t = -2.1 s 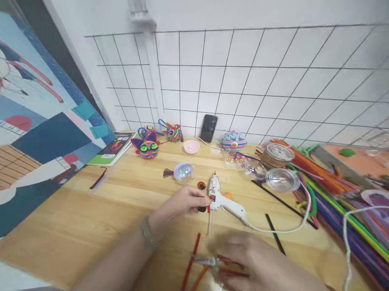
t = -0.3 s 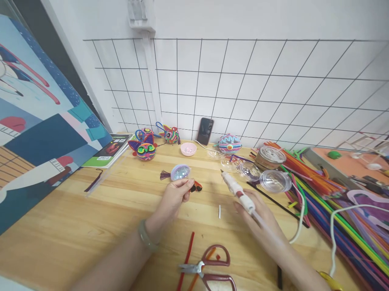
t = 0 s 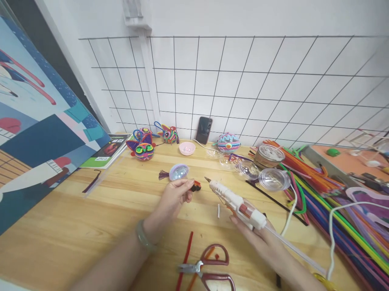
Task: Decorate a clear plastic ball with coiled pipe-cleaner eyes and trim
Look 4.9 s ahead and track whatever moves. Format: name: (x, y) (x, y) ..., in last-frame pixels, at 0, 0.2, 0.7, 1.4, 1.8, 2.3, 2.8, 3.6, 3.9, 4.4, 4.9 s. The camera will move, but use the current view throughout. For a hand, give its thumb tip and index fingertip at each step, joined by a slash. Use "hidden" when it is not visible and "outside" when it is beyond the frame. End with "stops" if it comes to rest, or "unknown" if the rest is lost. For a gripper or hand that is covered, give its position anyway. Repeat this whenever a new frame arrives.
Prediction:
right hand: (234, 219)/(228, 208) (233, 227)/(226, 212) (232, 226)/(225, 210) (232, 223)/(226, 218) (233, 224)/(229, 225) (233, 224)/(229, 225) (234, 224)/(232, 228) (234, 223)/(231, 227) (234, 222)/(231, 226) (234, 225)/(231, 229) (233, 225)/(229, 227)

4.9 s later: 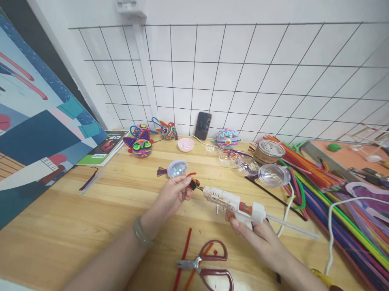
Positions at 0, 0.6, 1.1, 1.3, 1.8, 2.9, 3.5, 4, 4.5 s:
black, orange and red coiled pipe-cleaner eye: (193, 184) (192, 182) (199, 193) (204, 202) (214, 224) (215, 221) (214, 221) (216, 216) (218, 213)
left hand: (193, 178)/(193, 181) (192, 179)/(193, 175) (201, 187)/(200, 193) (208, 196)/(205, 202) (223, 217)/(216, 228) (223, 213)/(216, 222) (221, 213)/(215, 222) (222, 208)/(216, 214) (225, 210)/(221, 211)
right hand: (232, 220)/(229, 222) (237, 213)/(232, 210) (240, 205)/(234, 194) (242, 206)/(236, 197) (228, 219)/(224, 223) (225, 224)/(220, 234) (229, 229)/(218, 229) (226, 223)/(219, 221) (225, 218)/(220, 222)

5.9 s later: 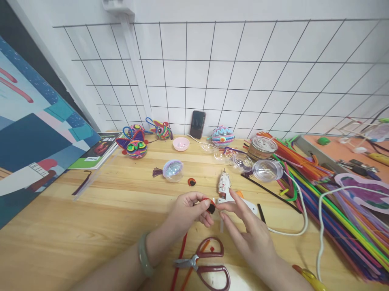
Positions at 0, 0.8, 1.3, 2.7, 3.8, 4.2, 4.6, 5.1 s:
right hand: (226, 216)/(231, 191) (226, 217)/(234, 189) (227, 216)/(234, 189) (224, 216)/(227, 192) (225, 214)/(220, 217) (222, 217)/(222, 222) (223, 217)/(221, 219) (222, 216)/(221, 216)

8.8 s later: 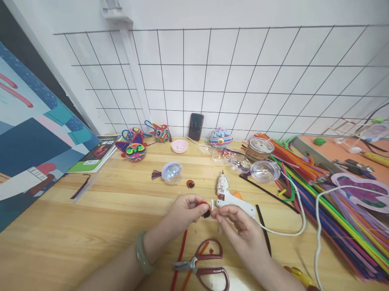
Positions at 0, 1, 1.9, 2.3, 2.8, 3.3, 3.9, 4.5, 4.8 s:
left hand: (212, 206)/(207, 211) (212, 206)/(207, 211) (211, 206)/(206, 209) (214, 207)/(209, 211) (214, 207)/(210, 212) (214, 206)/(210, 210) (215, 206)/(210, 211) (207, 197)/(213, 205) (212, 202)/(213, 208)
right hand: (219, 217)/(218, 216) (219, 217)/(217, 216) (217, 219)/(218, 213) (217, 217)/(222, 207) (217, 217)/(222, 205) (217, 216)/(222, 205) (217, 215)/(221, 205) (217, 211)/(222, 200) (218, 210)/(223, 199)

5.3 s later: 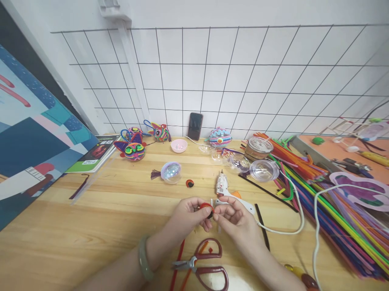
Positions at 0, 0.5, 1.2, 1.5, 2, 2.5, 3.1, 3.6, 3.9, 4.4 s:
black, orange and red coiled pipe-cleaner eye: (208, 211) (209, 212) (208, 211) (209, 211) (207, 213) (207, 211) (222, 194) (214, 203) (207, 211) (206, 210)
left hand: (216, 208)/(210, 214) (214, 206)/(212, 211) (215, 207)/(211, 215) (212, 202)/(211, 200) (214, 209)/(209, 197) (208, 198)/(206, 193) (204, 194)/(199, 198) (210, 200)/(210, 205) (217, 211)/(210, 213) (216, 212)/(213, 210)
right hand: (214, 212)/(220, 201) (215, 212)/(220, 202) (214, 212)/(220, 201) (214, 212)/(220, 201) (211, 214)/(218, 202) (214, 211)/(220, 200) (231, 198)/(237, 189) (222, 206)/(227, 195) (215, 214)/(220, 202) (214, 214)/(219, 203)

